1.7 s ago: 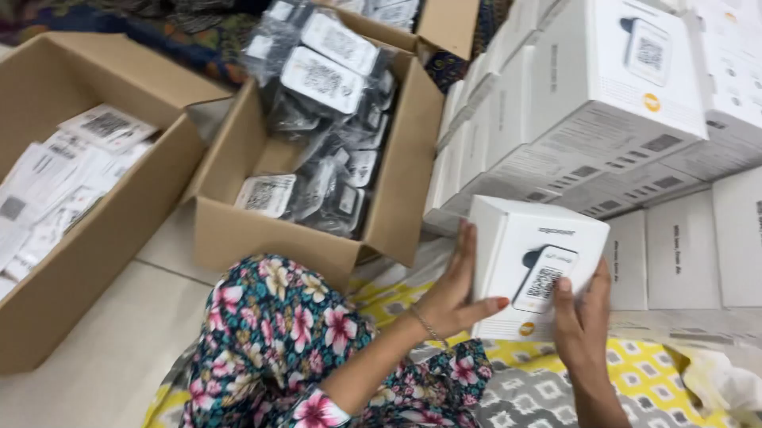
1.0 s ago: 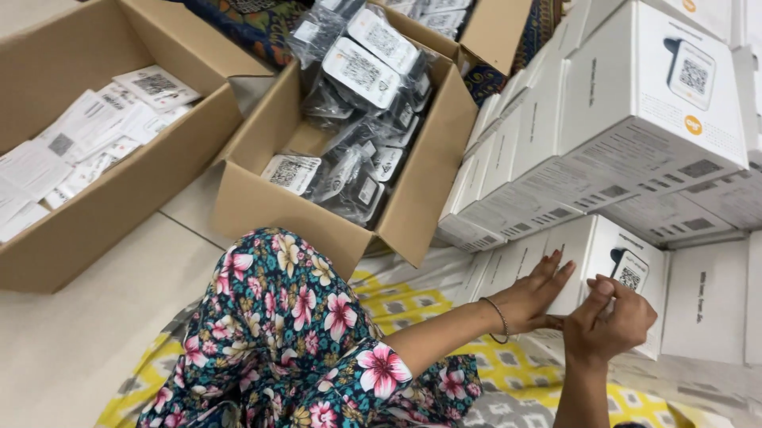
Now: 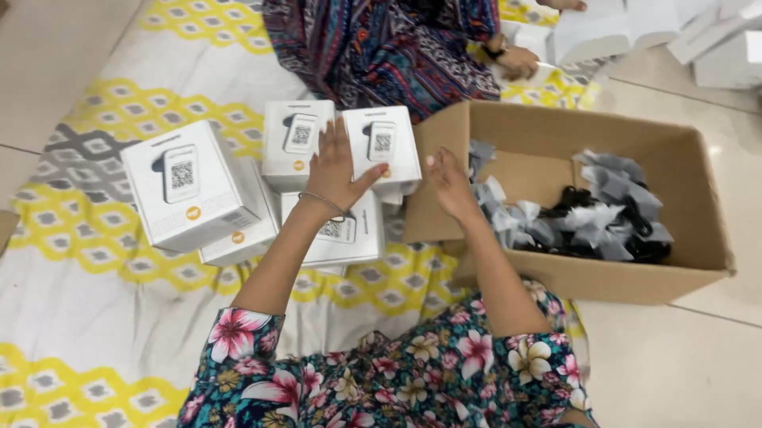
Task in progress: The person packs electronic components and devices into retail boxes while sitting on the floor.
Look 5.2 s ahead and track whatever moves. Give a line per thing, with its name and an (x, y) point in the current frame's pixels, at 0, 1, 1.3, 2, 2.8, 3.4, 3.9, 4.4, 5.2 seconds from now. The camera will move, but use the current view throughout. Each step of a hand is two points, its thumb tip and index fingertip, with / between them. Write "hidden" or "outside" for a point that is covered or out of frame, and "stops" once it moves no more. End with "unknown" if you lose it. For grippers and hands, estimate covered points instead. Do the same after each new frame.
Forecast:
white retail box: (381, 147) (690, 267) outside outside outside outside outside outside outside
left hand: (385, 171)/(338, 120) (667, 309)/(664, 200) outside outside outside outside outside (581, 420)/outside outside
right hand: (428, 163)/(436, 149) (601, 306)/(668, 309) outside outside outside outside outside outside outside

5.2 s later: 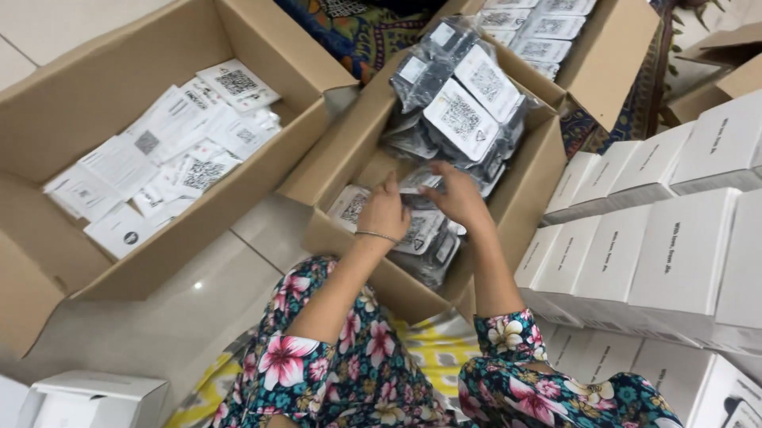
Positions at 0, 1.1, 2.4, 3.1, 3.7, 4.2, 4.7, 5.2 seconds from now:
white retail box: (89, 404) (89, 404) (89, 404) (63, 414) (61, 426) stops
plastic-wrapped QR speaker device: (419, 214) (188, 310) (80, 398) (70, 411) (71, 427) stops
QR code card packet: hidden hidden hidden hidden hidden (247, 152) (198, 170) (50, 298)
left hand: (407, 210)/(387, 172) (190, 291)/(176, 279) (60, 395)/(82, 406) (59, 414)/(27, 426) (113, 178)/(92, 158) (192, 183)/(195, 185) (163, 191)/(150, 185) outside
right hand: (422, 195)/(429, 170) (199, 285)/(185, 268) (82, 349)/(99, 341) (73, 370)/(67, 352) (111, 162)/(112, 155) (227, 169)/(214, 148) (202, 155)/(180, 135) (54, 246)/(11, 230)

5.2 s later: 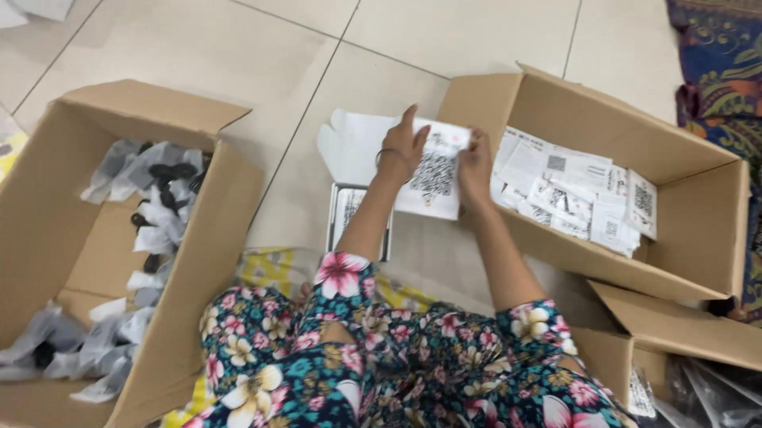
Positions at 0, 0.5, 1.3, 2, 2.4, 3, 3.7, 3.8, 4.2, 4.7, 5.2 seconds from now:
white retail box: (358, 216) (361, 212) (340, 208) (340, 218) (349, 240) (349, 225) (352, 232) (351, 235) (353, 241) (361, 236) (371, 224)
QR code card packet: (431, 170) (369, 220) (348, 221) (347, 219) hidden hidden hidden hidden hidden hidden hidden
left hand: (427, 127)/(413, 106) (357, 190)/(331, 177) (316, 183)/(319, 159) (328, 225)/(322, 179) (321, 256)/(333, 219) (343, 206)/(331, 187) (348, 266)/(317, 193) (348, 272)/(315, 195) (341, 271)/(327, 217) (363, 248)/(341, 235) (392, 270)/(350, 236)
right hand: (464, 154)/(468, 129) (393, 203)/(404, 185) (396, 166)/(390, 149) (373, 208)/(369, 175) (379, 261)/(372, 227) (378, 214)/(381, 190) (390, 222)/(389, 193) (391, 226)/(389, 198) (391, 244)/(388, 213) (375, 247)/(388, 234) (379, 197)/(390, 193)

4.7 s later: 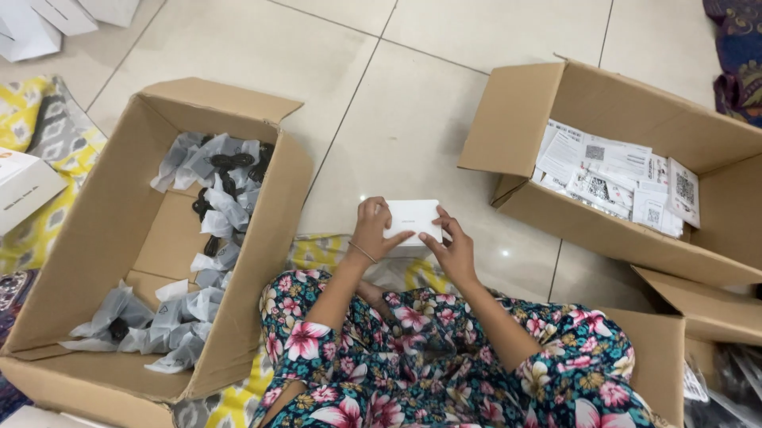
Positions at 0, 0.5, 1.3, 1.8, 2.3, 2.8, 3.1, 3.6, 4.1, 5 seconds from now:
white retail box: (412, 222) (419, 213) (429, 201) (705, 380) outside outside hidden hidden hidden hidden
white retail box: hidden hidden hidden hidden hidden hidden hidden outside outside (450, 220)
left hand: (411, 235)/(389, 224) (438, 257)/(397, 226) (405, 220)/(411, 175) (633, 359)/(649, 323) outside outside outside/(746, 381) (163, 311)/(49, 306) (47, 416)/outside (437, 259)/(479, 208)
right hand: (423, 234)/(433, 223) (422, 189)/(432, 186) (431, 234)/(453, 192) outside unknown

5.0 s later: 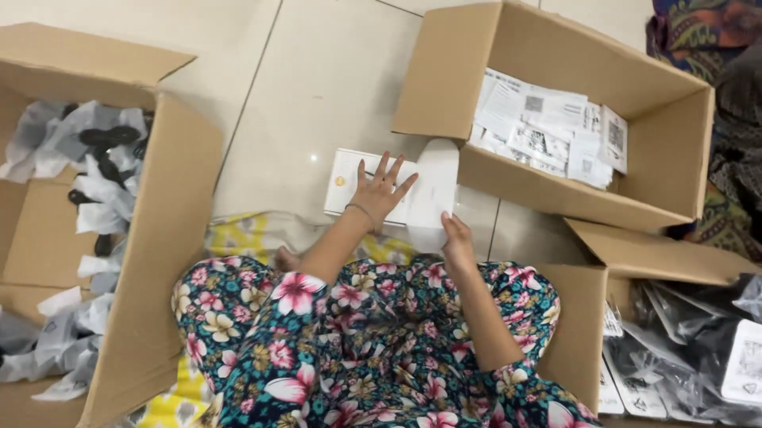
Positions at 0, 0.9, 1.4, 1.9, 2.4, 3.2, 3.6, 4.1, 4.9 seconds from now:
white retail box: (387, 190) (340, 215) (334, 211) (320, 208) stops
plastic-wrapped QR speaker device: hidden hidden hidden hidden (603, 316) (424, 248) (418, 252) (330, 206) (324, 218)
left hand: (378, 231)/(416, 176) (294, 100)/(303, 61) (326, 213)/(327, 166) (633, 306)/(654, 287) (624, 296)/(618, 265) (410, 222)/(409, 221) (427, 236)/(419, 216) (313, 173)/(294, 180) (349, 155)/(341, 152)
right hand: (445, 215)/(433, 211) (367, 253)/(361, 239) (361, 218)/(365, 171) (630, 312)/(652, 296) (593, 310)/(601, 302) (437, 225)/(435, 223) (445, 218)/(438, 212) (344, 174)/(345, 171) (366, 164)/(364, 154)

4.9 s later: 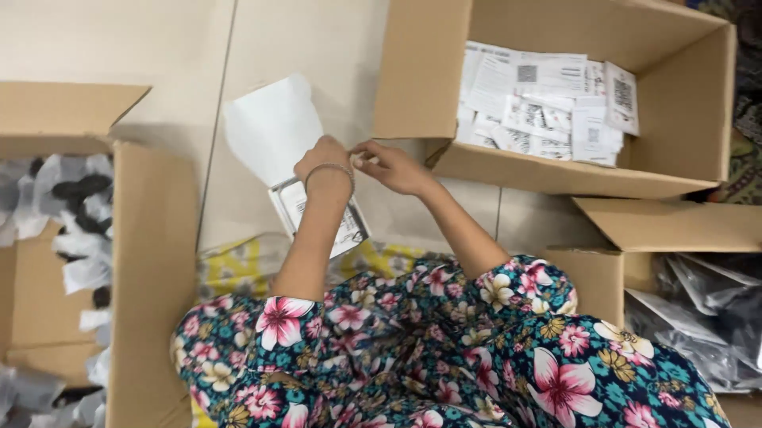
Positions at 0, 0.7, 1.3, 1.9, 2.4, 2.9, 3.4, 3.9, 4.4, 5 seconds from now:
white retail box: (316, 212) (316, 212) (316, 212) (333, 205) (327, 216) (332, 212) (332, 217) (332, 209) (343, 193) (340, 195)
QR code card packet: hidden (503, 147) (357, 183) (332, 210) (332, 221) (340, 234) hidden hidden hidden hidden
left hand: (340, 156)/(332, 152) (492, 115)/(483, 106) (334, 174)/(312, 154) (306, 198)/(291, 188) (276, 185)/(273, 164) (317, 239)/(281, 178) (314, 250)/(286, 192) (322, 242)/(289, 180) (328, 207)/(286, 176) (296, 207)/(293, 174)
right hand: (357, 164)/(355, 153) (510, 130)/(511, 124) (403, 202)/(380, 199) (392, 207)/(353, 201) (347, 137)/(341, 111) (364, 208)/(336, 159) (375, 223)/(347, 182) (356, 208)/(346, 169) (361, 195)/(364, 165) (378, 165)/(365, 142)

